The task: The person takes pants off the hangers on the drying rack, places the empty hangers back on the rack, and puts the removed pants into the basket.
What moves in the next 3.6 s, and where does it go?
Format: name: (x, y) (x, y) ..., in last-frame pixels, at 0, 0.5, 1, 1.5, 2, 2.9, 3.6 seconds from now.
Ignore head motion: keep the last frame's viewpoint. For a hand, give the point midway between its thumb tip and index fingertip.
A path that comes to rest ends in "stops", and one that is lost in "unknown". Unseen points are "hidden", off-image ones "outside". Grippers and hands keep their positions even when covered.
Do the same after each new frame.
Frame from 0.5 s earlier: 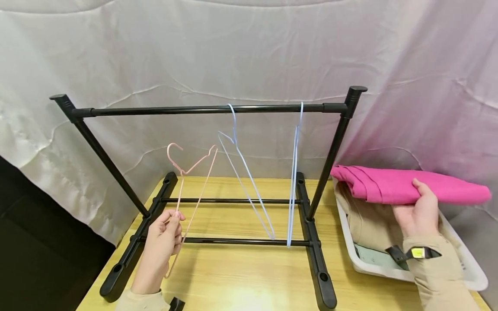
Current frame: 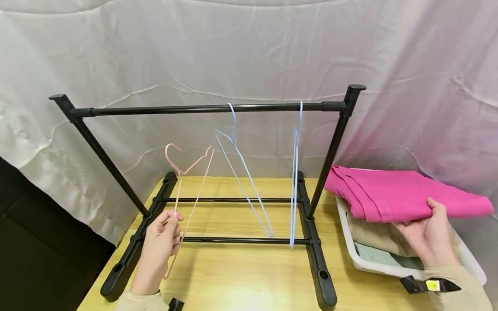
pink wire hanger: (181, 175) (180, 174) (179, 174) (177, 171) (170, 162) (157, 135) hidden
left hand: (181, 217) (180, 217) (179, 217) (176, 215) (171, 207) (159, 181) unknown
right hand: (419, 196) (411, 228) (410, 228) (374, 202) (343, 177) (326, 166) unknown

